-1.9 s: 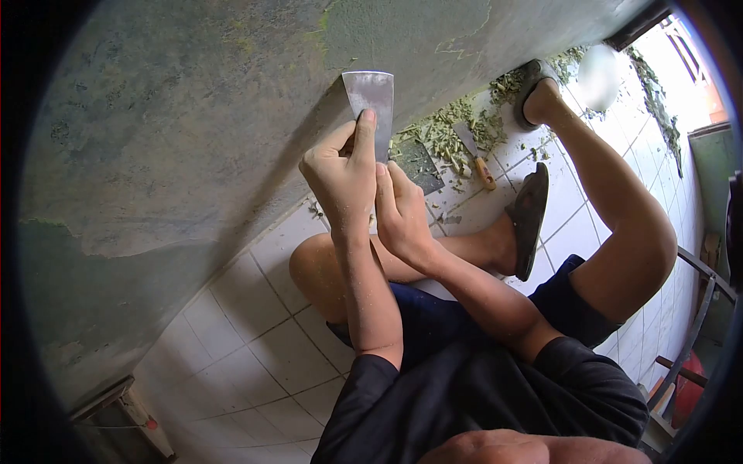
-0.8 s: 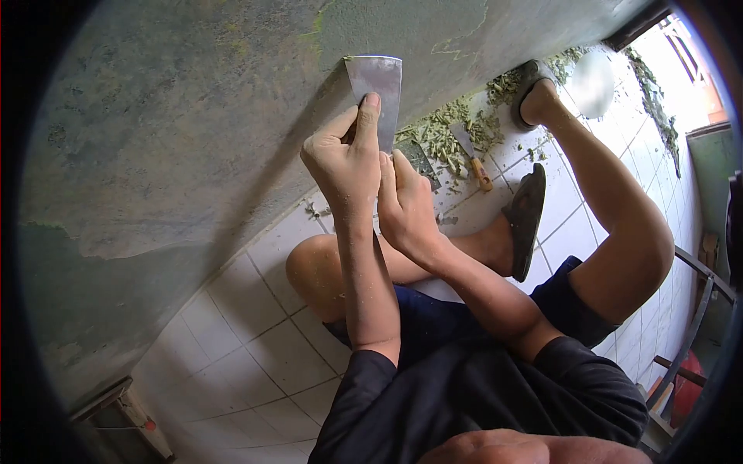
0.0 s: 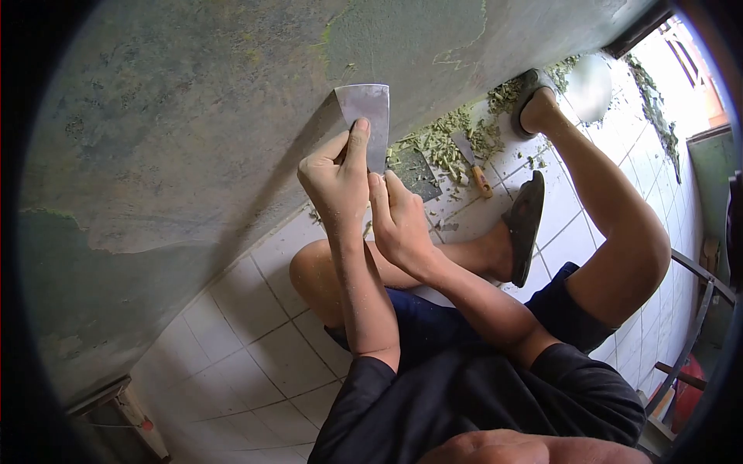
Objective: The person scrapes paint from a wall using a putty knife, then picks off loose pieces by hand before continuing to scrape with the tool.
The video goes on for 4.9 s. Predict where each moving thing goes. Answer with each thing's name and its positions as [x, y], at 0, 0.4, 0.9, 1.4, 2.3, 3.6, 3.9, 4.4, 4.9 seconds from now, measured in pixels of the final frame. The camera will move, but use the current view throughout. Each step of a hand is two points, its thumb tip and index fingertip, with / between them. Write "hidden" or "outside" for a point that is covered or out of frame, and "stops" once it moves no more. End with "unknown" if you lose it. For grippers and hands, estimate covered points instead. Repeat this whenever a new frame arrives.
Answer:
wide-blade putty knife: [374, 148] [380, 137] [382, 130] [383, 128] [367, 131] [361, 150] [368, 121] [363, 131] [346, 137]
left hand: [360, 123]/[353, 160] [363, 111]/[363, 144] [363, 102]/[363, 140] [367, 99]/[370, 140] [348, 98]/[354, 138] [354, 135]/[349, 164] [361, 104]/[348, 138] [322, 139]/[336, 148] [262, 156]/[279, 153]
right hand: [375, 178]/[379, 196] [378, 172]/[383, 186] [379, 166]/[385, 182] [383, 163]/[389, 179] [370, 167]/[379, 183] [365, 178]/[372, 195] [374, 153]/[386, 175] [367, 164]/[370, 187] [340, 178]/[336, 194]

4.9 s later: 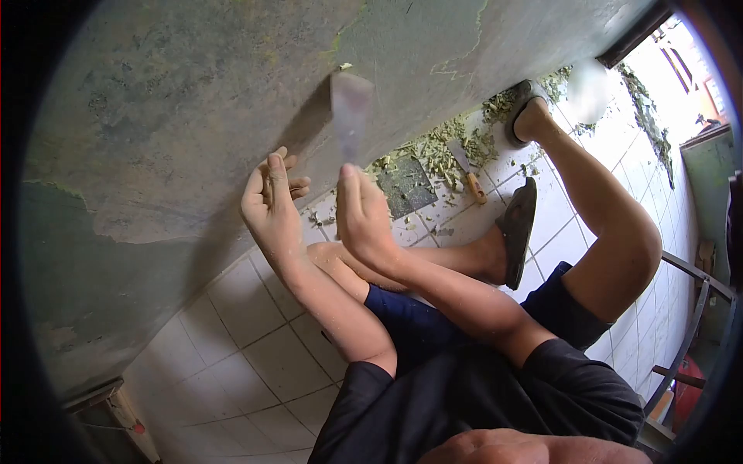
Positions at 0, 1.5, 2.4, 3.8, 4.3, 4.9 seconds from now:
wide-blade putty knife: [349, 139] [356, 152] [399, 159] [390, 71] [387, 67] [389, 37]
left hand: [271, 152]/[286, 152] [283, 148]/[299, 157] [402, 130]/[397, 158] [402, 144]/[379, 152] [396, 146]/[374, 164] [402, 112]/[373, 137]
right hand: [343, 176]/[338, 193] [362, 173]/[362, 190] [419, 159]/[407, 164] [399, 32]/[371, 49] [393, 32]/[370, 50] outside/[370, 19]

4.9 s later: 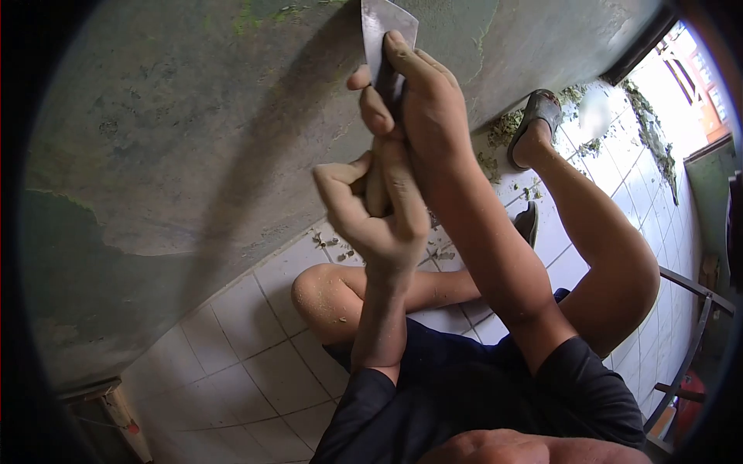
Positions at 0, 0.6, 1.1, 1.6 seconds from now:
wide-blade putty knife: [387, 77] [382, 111] [380, 99] [391, 93]
left hand: [397, 154]/[370, 176] [388, 182]/[375, 201] [381, 168]/[363, 190] [414, 167]/[393, 181]
right hand: [400, 33]/[369, 56] [388, 74]/[360, 91] [387, 61]/[361, 77] [398, 53]/[376, 75]

